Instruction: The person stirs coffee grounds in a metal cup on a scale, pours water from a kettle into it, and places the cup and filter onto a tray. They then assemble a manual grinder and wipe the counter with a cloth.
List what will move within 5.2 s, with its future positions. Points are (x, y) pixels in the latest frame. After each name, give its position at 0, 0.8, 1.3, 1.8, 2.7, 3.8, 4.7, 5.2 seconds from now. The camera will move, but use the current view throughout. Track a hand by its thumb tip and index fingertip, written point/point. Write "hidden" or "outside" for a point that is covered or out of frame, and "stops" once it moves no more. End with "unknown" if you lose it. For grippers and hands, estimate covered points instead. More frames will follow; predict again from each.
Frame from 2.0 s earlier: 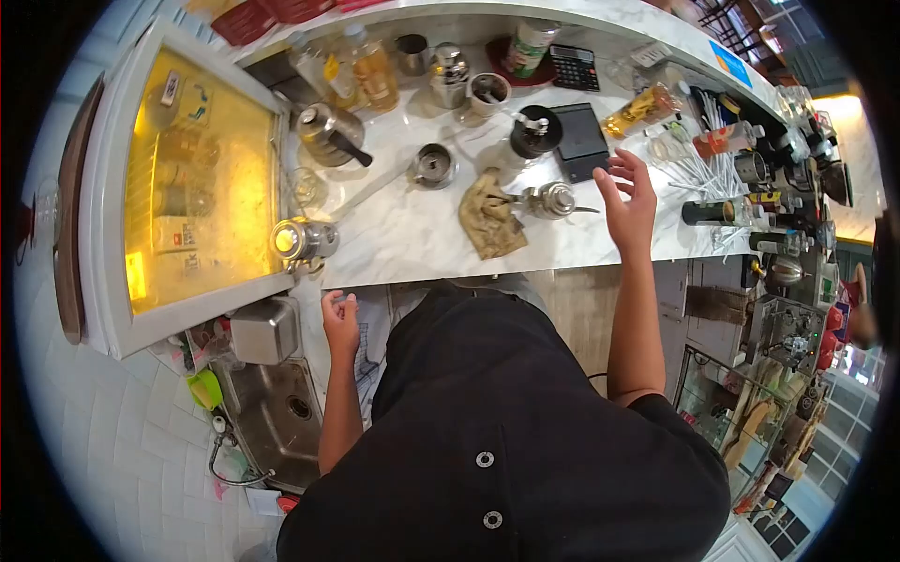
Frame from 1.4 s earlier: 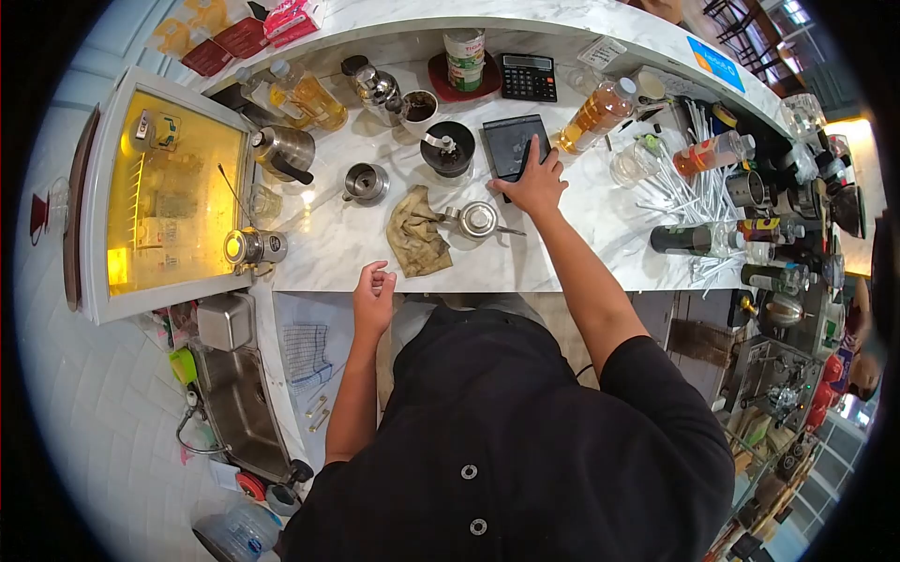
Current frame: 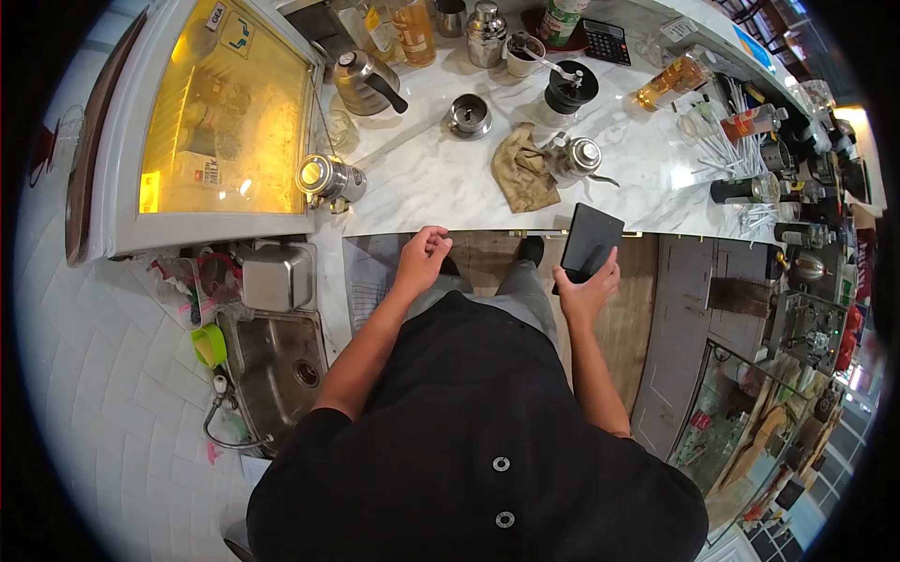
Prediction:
black digital coffee scale: (589, 247) (449, 183) (449, 183) (438, 185) stops
left hand: (449, 242)/(445, 234) (402, 201)/(402, 194) (384, 204)/(386, 196) (380, 206)/(384, 199) (408, 205)/(406, 187) stops
right hand: (558, 268)/(616, 248) (428, 222)/(468, 173) (423, 218)/(467, 174) (417, 196)/(469, 161) (457, 177)/(477, 150) (474, 189)/(486, 167) stops

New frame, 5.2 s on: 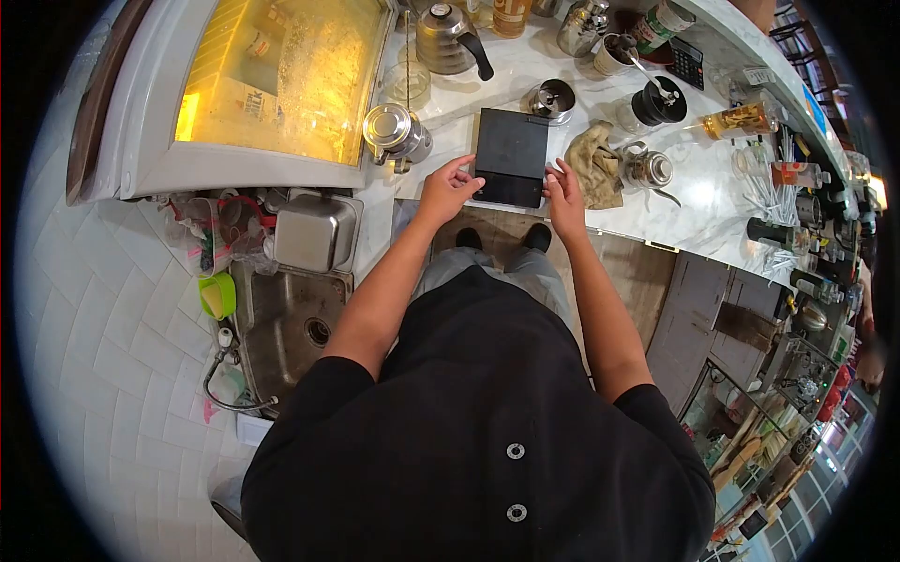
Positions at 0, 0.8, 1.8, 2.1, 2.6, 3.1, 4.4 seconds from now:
long twisted bar spoon: (408, 65) (408, 65) (404, 49) (409, 54) (435, 81) (494, 75) (533, 88)
left hand: (482, 184)/(474, 157) (463, 189)/(457, 172) (392, 175)/(376, 169) (380, 162)/(369, 159) (381, 156)/(383, 163) (383, 153)/(385, 164) (395, 156)/(395, 170)
right hand: (550, 177)/(555, 160) (558, 177)/(566, 163) (397, 72)/(406, 69) (402, 76)/(407, 82) (434, 79)/(434, 79) (507, 63)/(499, 68) (572, 77)/(558, 79)

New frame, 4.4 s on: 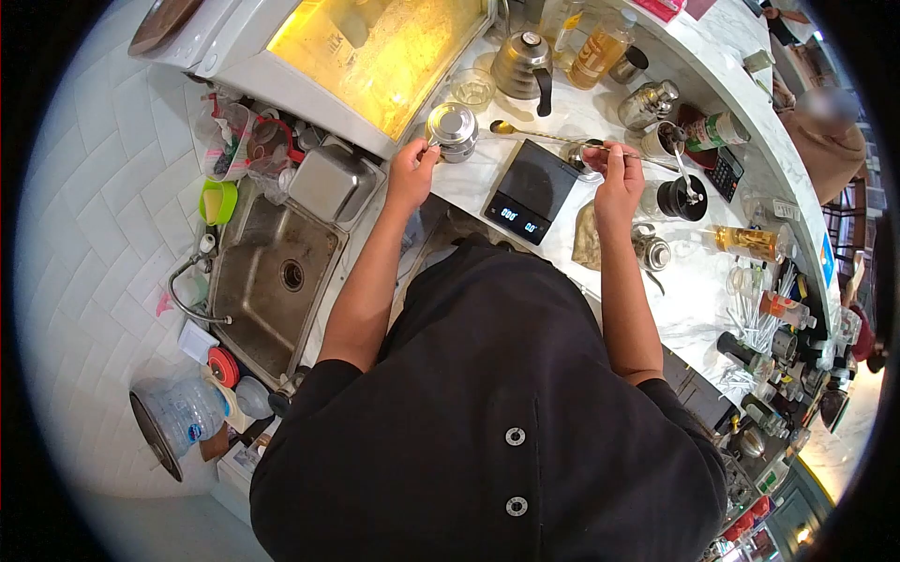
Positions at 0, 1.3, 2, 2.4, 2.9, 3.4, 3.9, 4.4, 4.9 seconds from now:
metal cup with phin coffee filter: (453, 131) (454, 133) (486, 149) (533, 169) (539, 174) stops
round metal filter lid: (451, 124) (453, 126) (488, 144) (538, 166) (544, 171) stops
long twisted bar spoon: (579, 142) (585, 161) (622, 186) (651, 204) (656, 200) (655, 199) (657, 210) stops
left hand: (436, 148)/(430, 160) (433, 155)/(439, 165) (463, 173)/(468, 185) (505, 188)/(506, 196) (515, 192)/(518, 199) (528, 208)/(519, 193) (533, 200)/(518, 207) (530, 196)/(512, 200) (525, 184)/(514, 183)
right hand: (617, 147)/(604, 144) (616, 166)/(604, 163) (651, 196)/(639, 190) (684, 219)/(674, 212) (689, 213)/(678, 207) (687, 214)/(676, 207) (690, 225)/(678, 218) stops

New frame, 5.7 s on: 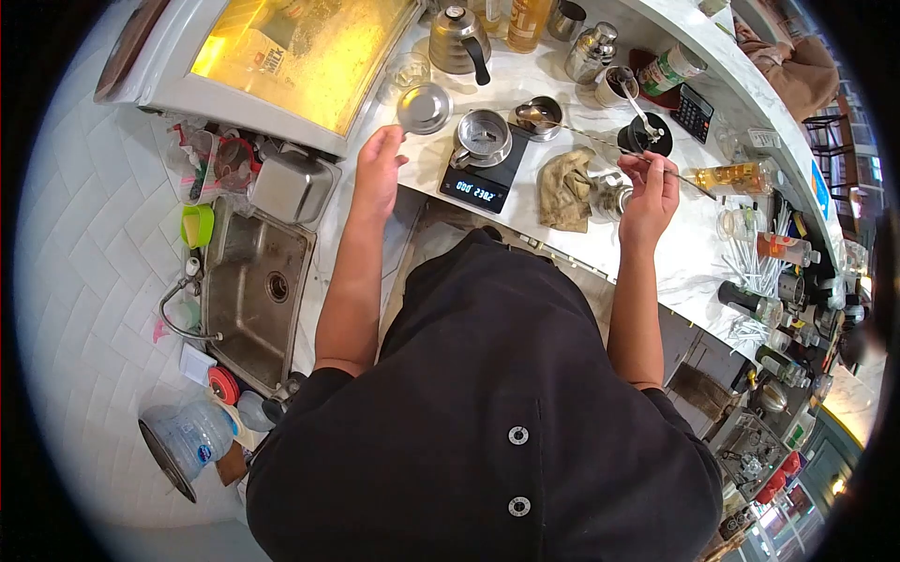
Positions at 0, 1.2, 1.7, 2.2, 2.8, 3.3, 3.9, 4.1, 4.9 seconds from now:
round metal filter lid: (423, 108) (423, 141) stops
long twisted bar spoon: (619, 146) (597, 151) (585, 148) (618, 164) (730, 216) (733, 204) (741, 205) (741, 211) (537, 204)
paper cup of coffee grounds: (616, 86) (616, 86) (616, 86) (616, 86) (616, 86) (620, 90) (667, 86) (683, 69) (401, 252)
left hand: (395, 129)/(404, 126) (409, 155)/(402, 160) (405, 158)/(400, 158) (404, 157)/(395, 150) (662, 94)/(667, 77) (626, 93)/(644, 78) (665, 97)/(685, 73) (697, 88)/(718, 50) (436, 258)/(352, 231)
right hand: (660, 162)/(646, 154) (650, 177)/(641, 163) (634, 170)/(623, 156) (664, 186)/(655, 171) (759, 242)/(755, 228) (763, 223)/(757, 212) (773, 231)/(768, 218) (776, 236)/(771, 222) (624, 184)/(602, 169)

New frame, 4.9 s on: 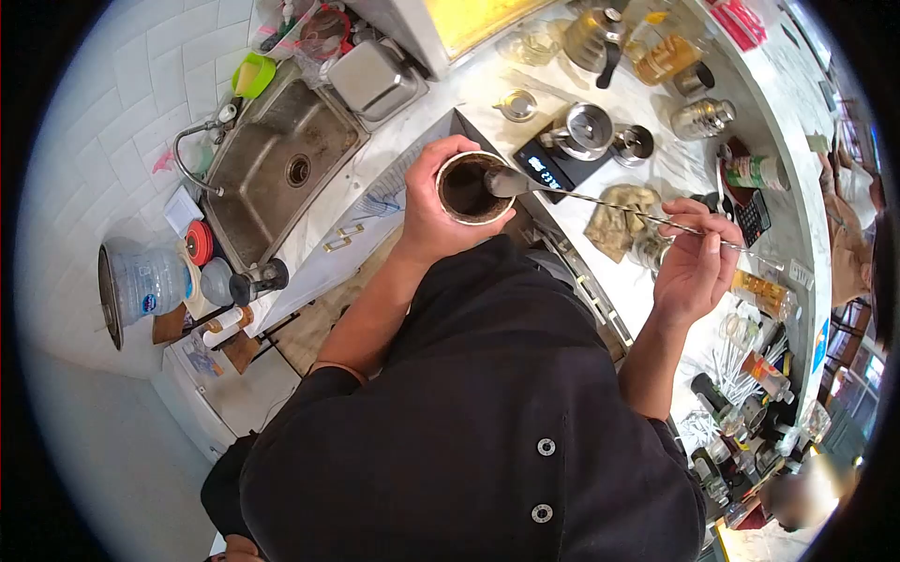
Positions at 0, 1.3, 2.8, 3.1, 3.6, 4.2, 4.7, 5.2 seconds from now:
long twisted bar spoon: (636, 212) (520, 187) (686, 173) (690, 176) (686, 185) (686, 204) (692, 202) (707, 183)
paper cup of coffee grounds: (475, 187) (428, 161) (513, 135) (523, 124) (559, 126) (569, 145) (575, 148) (535, 129)
left hand: (507, 211)/(455, 138) (458, 184)/(364, 113) (542, 157)/(484, 72) (550, 149)/(499, 63) (575, 155)/(533, 51) (577, 165)/(563, 73) (591, 178)/(566, 74) (563, 157)/(517, 70)
right hand: (714, 238)/(704, 216) (550, 191)/(538, 181) (706, 192)/(699, 179) (705, 191)/(694, 179) (742, 222)/(728, 205) (712, 223)/(704, 214) (722, 212)/(706, 202) (742, 212)/(731, 198)

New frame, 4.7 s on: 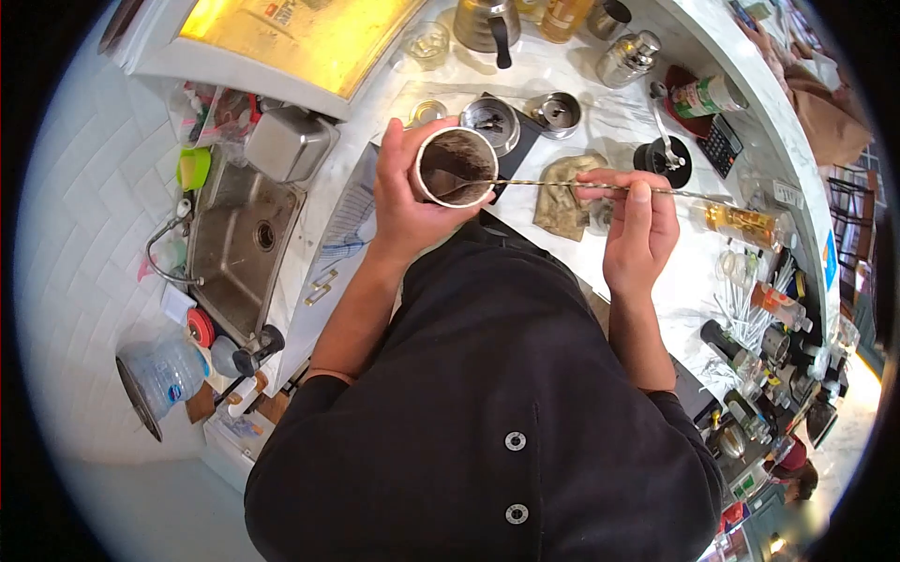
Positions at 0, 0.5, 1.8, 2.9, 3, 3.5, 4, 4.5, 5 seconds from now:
long twisted bar spoon: (598, 185) (626, 146) (515, 211) (433, 235) (446, 237) (477, 218) (470, 230) (508, 205) (551, 182)
paper cup of coffee grounds: (456, 167) (421, 155) (392, 158) (387, 155) (389, 157) (391, 159) (400, 163) (403, 147) (381, 140)
left hand: (485, 190)/(388, 115) (456, 174)/(370, 114) (435, 191)/(344, 114) (425, 190)/(340, 115) (425, 191)/(341, 115) (424, 191)/(343, 115) (427, 194)/(363, 112) (420, 176)/(373, 91) (401, 165)/(354, 89)
right hand: (640, 185)/(616, 178) (679, 166)/(661, 154) (569, 229)/(546, 211) (451, 269)/(452, 250) (475, 266)/(472, 246) (516, 249)/(505, 228) (502, 254)/(487, 233) (566, 239)/(551, 224) (576, 216)/(571, 197)

